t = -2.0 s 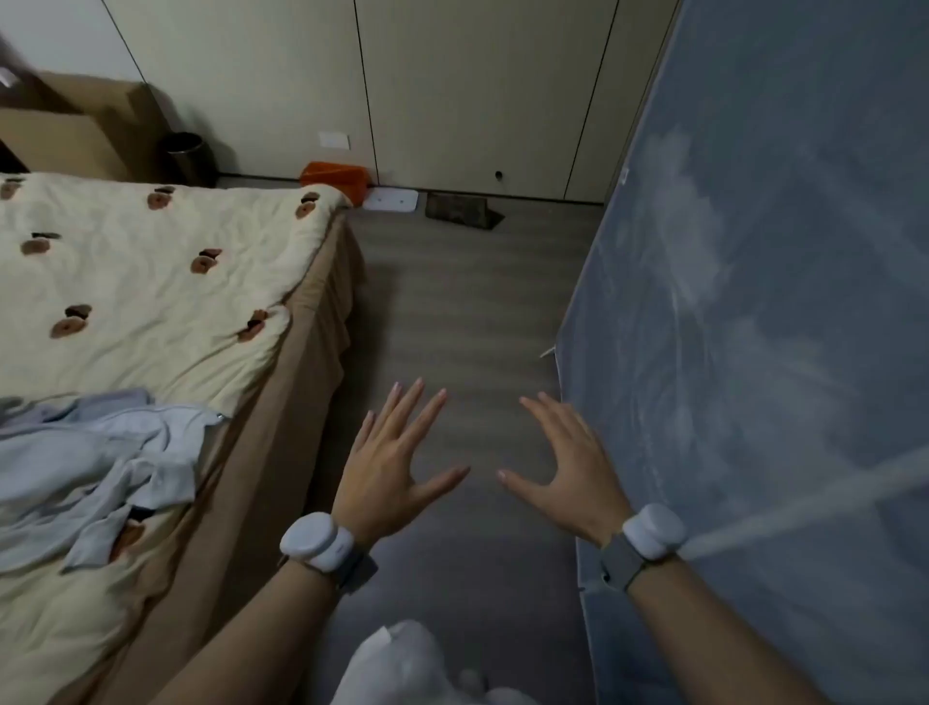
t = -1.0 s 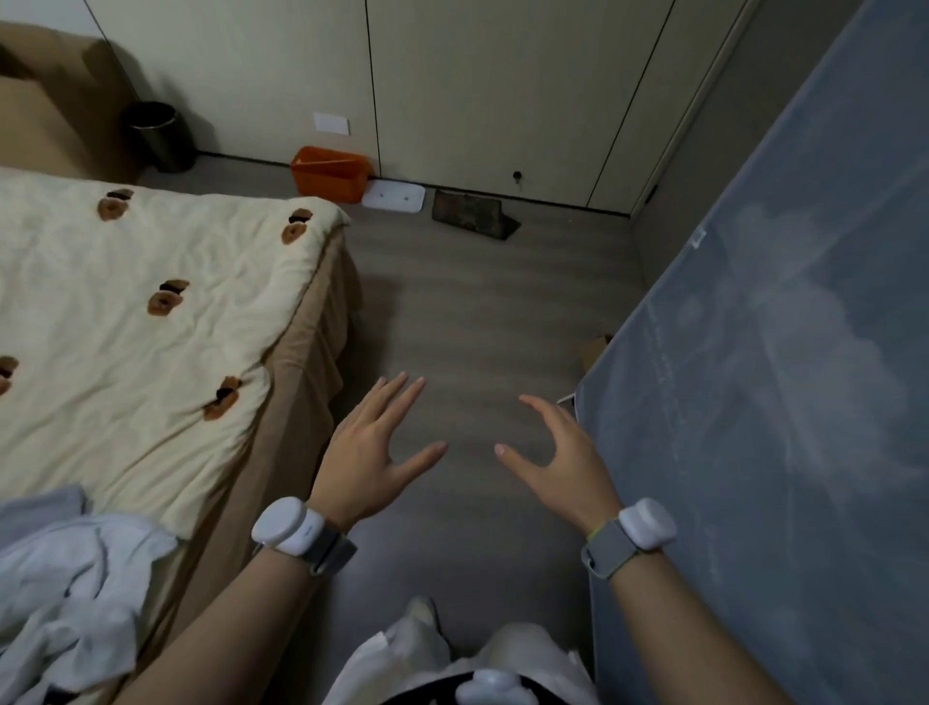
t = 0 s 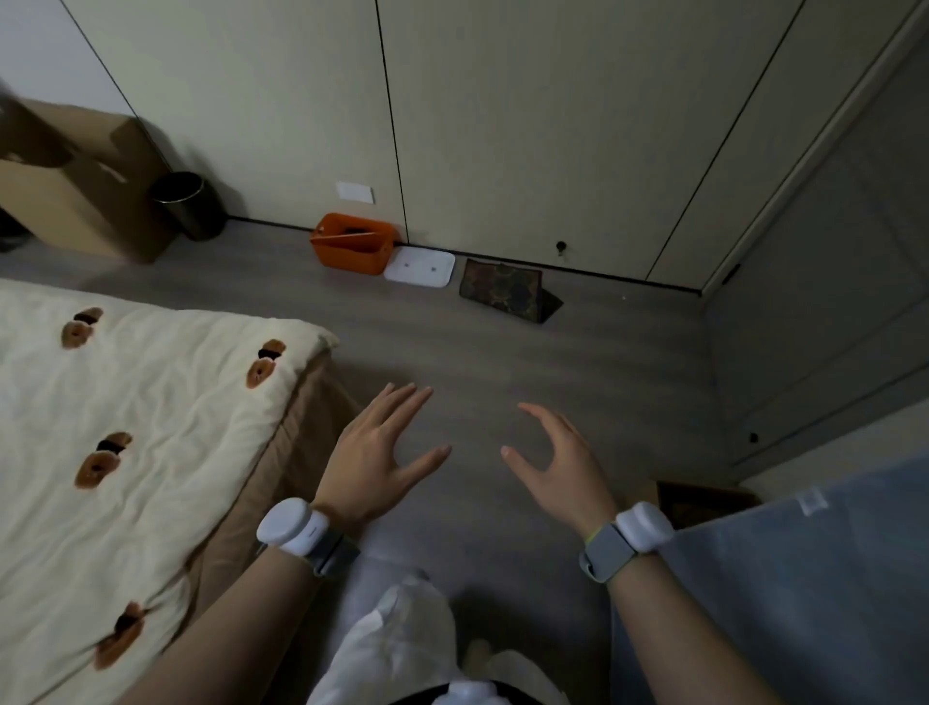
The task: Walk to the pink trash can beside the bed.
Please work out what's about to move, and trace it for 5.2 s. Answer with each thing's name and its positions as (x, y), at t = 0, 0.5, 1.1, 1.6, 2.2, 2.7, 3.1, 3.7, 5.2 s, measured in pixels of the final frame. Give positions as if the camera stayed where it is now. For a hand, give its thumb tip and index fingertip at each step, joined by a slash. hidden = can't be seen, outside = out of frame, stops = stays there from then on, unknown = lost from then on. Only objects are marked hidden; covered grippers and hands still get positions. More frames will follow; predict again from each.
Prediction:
left hand: (445, 445)/(426, 383) (421, 277)/(411, 245) (399, 180)/(387, 160) (340, 107)/(317, 99) (216, 81)/(190, 76) (136, 58)/(116, 62) (81, 36)/(62, 49) outside outside
right hand: (508, 447)/(521, 405) (470, 291)/(481, 264) (429, 184)/(437, 170) (358, 113)/(356, 107) (242, 78)/(235, 70) (172, 64)/(165, 65) (106, 42)/(95, 43) outside outside

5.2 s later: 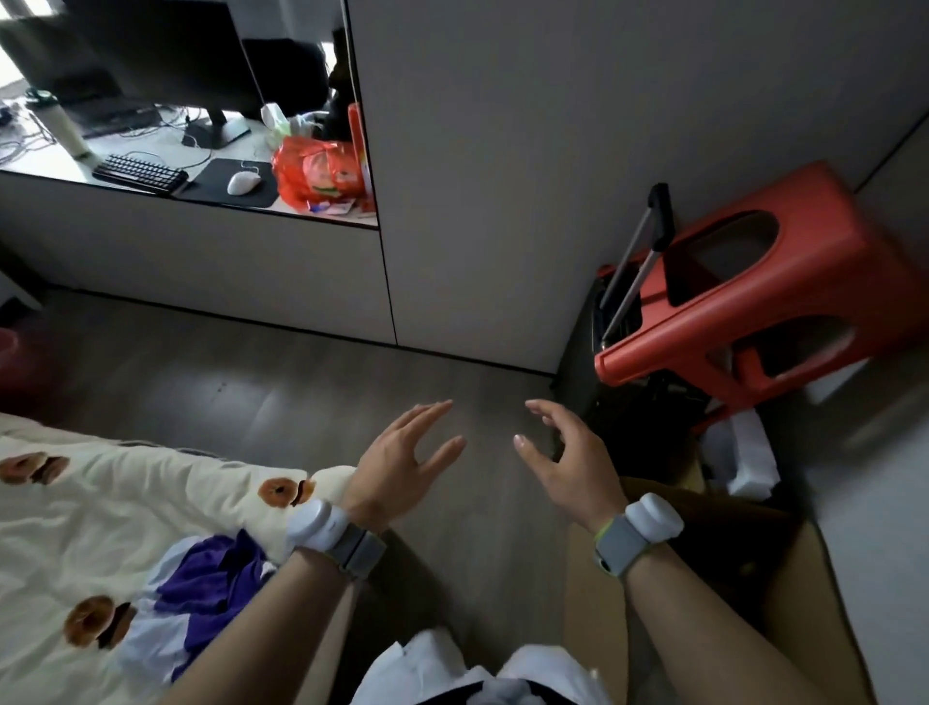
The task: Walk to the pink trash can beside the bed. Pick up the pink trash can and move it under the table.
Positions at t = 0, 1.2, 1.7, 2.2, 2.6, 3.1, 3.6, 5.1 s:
left hand: (461, 439)/(451, 395) (341, 199)/(323, 197) (193, 200)/(164, 202) (93, 177)/(62, 182) (4, 160)/outside outside outside outside
right hand: (518, 438)/(526, 404) (378, 203)/(372, 188) (224, 192)/(209, 181) (124, 171)/(107, 165) (40, 151)/(27, 145) outside outside outside

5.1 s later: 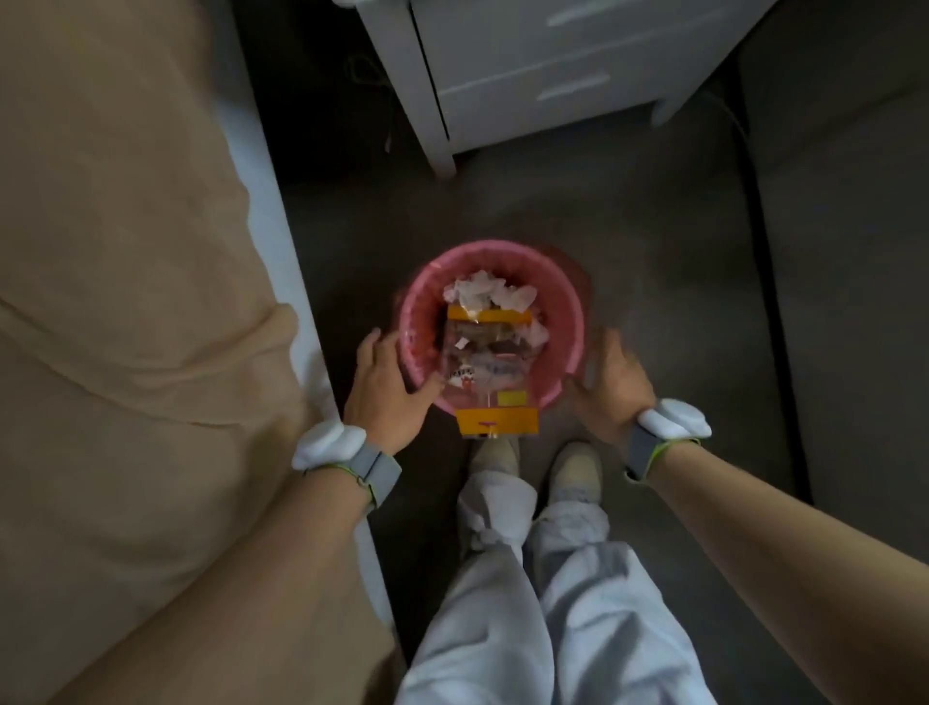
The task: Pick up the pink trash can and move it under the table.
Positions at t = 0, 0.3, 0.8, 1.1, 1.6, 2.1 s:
pink trash can with litter: (491, 331) (491, 329) (609, 353) (761, 454) (863, 694) outside
left hand: (441, 370)/(400, 328) (458, 347)/(401, 324) (545, 317)/(528, 349) (758, 406)/(712, 381) outside/(925, 647) outside
right hand: (563, 377)/(589, 342) (562, 374)/(580, 351) (707, 416)/(729, 411) (913, 574)/(916, 581) outside outside

